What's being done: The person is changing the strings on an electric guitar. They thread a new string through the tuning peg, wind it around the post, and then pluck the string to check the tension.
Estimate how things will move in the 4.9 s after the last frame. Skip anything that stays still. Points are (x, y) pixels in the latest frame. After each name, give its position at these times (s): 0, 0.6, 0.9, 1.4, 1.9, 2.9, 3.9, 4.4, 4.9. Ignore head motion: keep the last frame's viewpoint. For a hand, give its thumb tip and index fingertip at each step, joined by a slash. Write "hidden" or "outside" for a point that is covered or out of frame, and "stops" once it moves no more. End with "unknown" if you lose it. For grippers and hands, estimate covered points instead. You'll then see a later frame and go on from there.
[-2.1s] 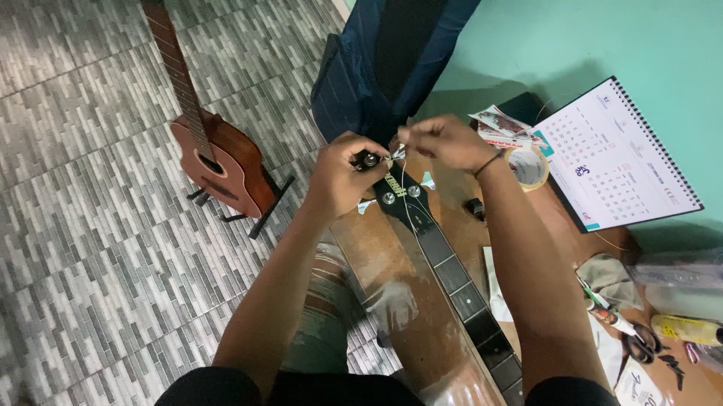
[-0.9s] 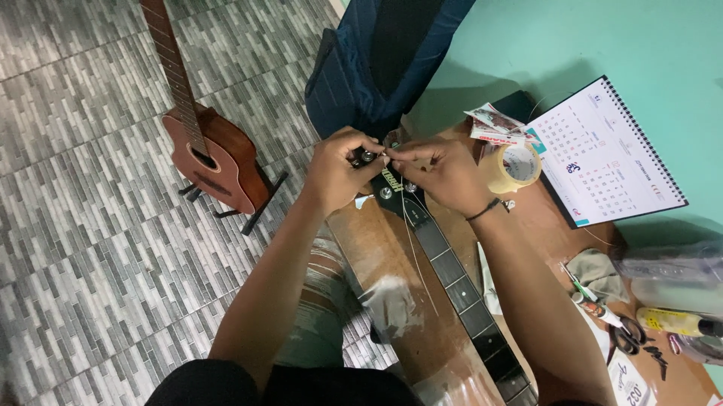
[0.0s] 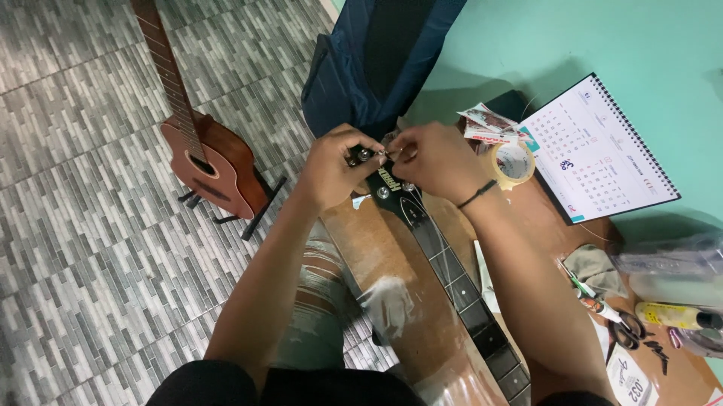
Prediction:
black electric guitar: (446, 266) (441, 269) (431, 268) stops
guitar string: (429, 235) (427, 217) (426, 239) (428, 244) (397, 243) (393, 239) (400, 245) (399, 249) (398, 251)
left hand: (381, 160)/(378, 153) (375, 166)/(373, 155) (370, 170)/(371, 160) stops
right hand: (395, 165)/(394, 157) (436, 219)/(428, 213) (435, 244)/(425, 235) (439, 253)/(428, 241) (396, 162)/(394, 157) (391, 162)/(386, 162) (382, 165)/(379, 157) (375, 141)/(393, 172) (383, 164)/(378, 157)

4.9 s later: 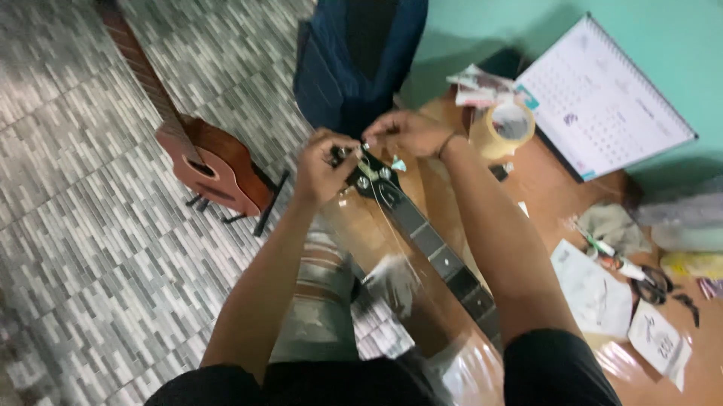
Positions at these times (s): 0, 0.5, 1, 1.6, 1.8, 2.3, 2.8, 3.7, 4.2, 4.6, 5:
right hand: (368, 144)/(363, 138) (379, 143)/(375, 147) (375, 149)/(369, 139) (373, 144)/(370, 139) (379, 147)/(370, 141) (381, 148)/(373, 131) (378, 120)/(368, 124) (369, 130)/(370, 139) (364, 140)/(359, 140) (356, 132)/(383, 142) (364, 134)/(358, 137)

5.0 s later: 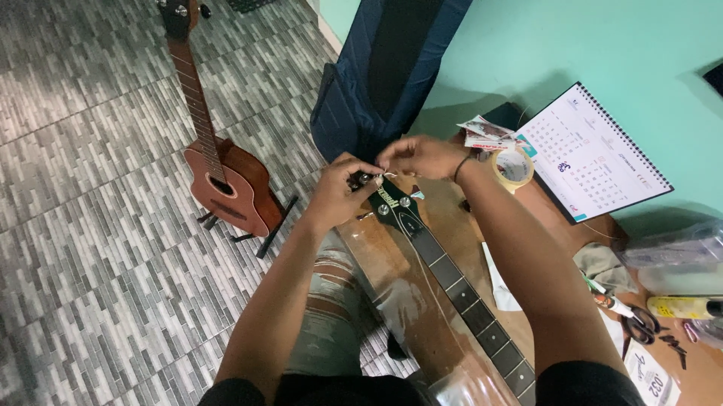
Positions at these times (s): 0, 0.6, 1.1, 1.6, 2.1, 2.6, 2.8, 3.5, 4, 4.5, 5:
guitar string: (417, 255) (416, 256) (416, 259) (432, 259) (425, 243) (425, 242) (428, 241) (439, 233) (438, 232) (434, 236) (433, 244)
left hand: (378, 183)/(380, 171) (378, 184)/(380, 174) (378, 187)/(377, 177) (378, 188)/(380, 179) (378, 189)/(378, 180) (379, 190)/(379, 181) (379, 190)/(379, 170) (360, 189)/(380, 191) (418, 206)/(423, 206) (439, 225)/(432, 221) (428, 229)/(417, 222)
right hand: (387, 165)/(381, 167) (376, 166)/(397, 181) (376, 209)/(402, 209) (418, 214)/(422, 223) (405, 261)/(417, 231) (417, 260)/(427, 247) (416, 260)/(424, 245) (429, 248)/(438, 238) (430, 250)/(440, 237) (426, 254)/(435, 245) (432, 270)/(436, 256)

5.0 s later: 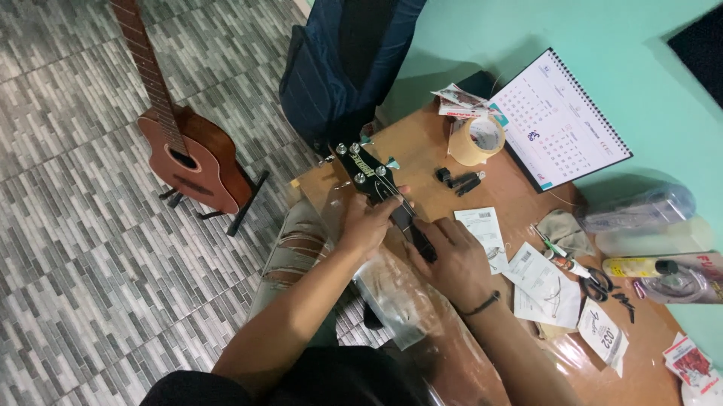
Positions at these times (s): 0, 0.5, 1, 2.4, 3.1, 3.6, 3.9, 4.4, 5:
black electric guitar: (420, 241) (421, 244) (427, 242) (428, 247) (429, 246) (433, 246) (435, 249) (427, 248) (427, 250)
left hand: (407, 200)/(395, 193) (403, 213)/(400, 210) (414, 204)/(411, 197) (414, 209)/(416, 206) (412, 211)/(414, 202) (423, 203)/(427, 192) (418, 210)/(422, 194) (408, 212)/(407, 204) (414, 208)/(412, 203)
right hand: (410, 241)/(414, 226) (378, 138)/(373, 140) (366, 143)/(366, 131) (360, 145)/(360, 132) (367, 138)/(361, 130) (368, 121)/(370, 137) (365, 129)/(368, 139) (367, 150)/(373, 144) (370, 143)/(367, 136)

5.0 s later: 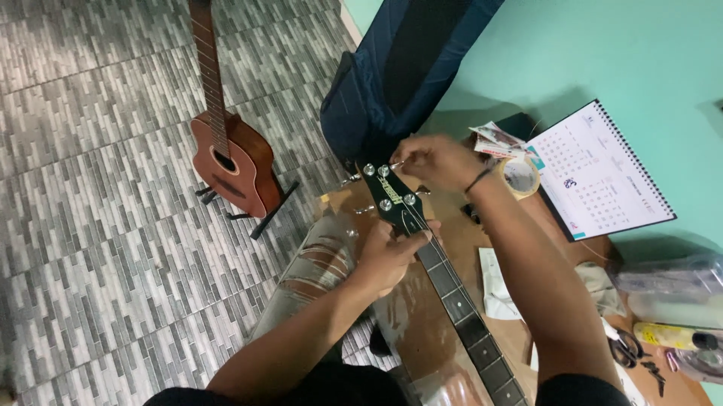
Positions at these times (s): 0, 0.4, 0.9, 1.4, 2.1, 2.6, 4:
left hand: (436, 234)/(434, 229) (443, 231)/(438, 234) (432, 233)/(432, 224) (437, 228)/(430, 219) (435, 230)/(427, 226) (439, 230)/(444, 218) (444, 229)/(441, 217)

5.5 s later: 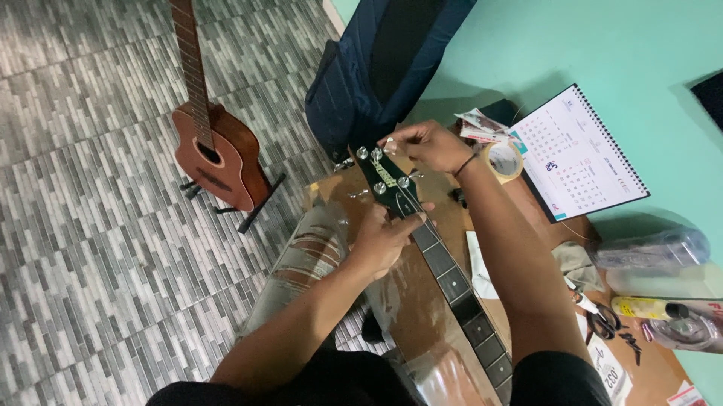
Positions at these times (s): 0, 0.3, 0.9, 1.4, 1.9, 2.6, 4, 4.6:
left hand: (432, 213)/(429, 208) (432, 213)/(432, 207) (423, 219)/(423, 208) (426, 212)/(429, 201) (434, 212)/(430, 199) (434, 212)/(427, 206) (413, 217)/(408, 210) (412, 218)/(410, 213)
right hand: (386, 142)/(379, 143) (387, 124)/(398, 150) (388, 125)/(404, 155) (385, 144)/(388, 156) (391, 149)/(389, 134) (389, 154)/(380, 137) (375, 168)/(383, 165) (400, 175)/(403, 186)

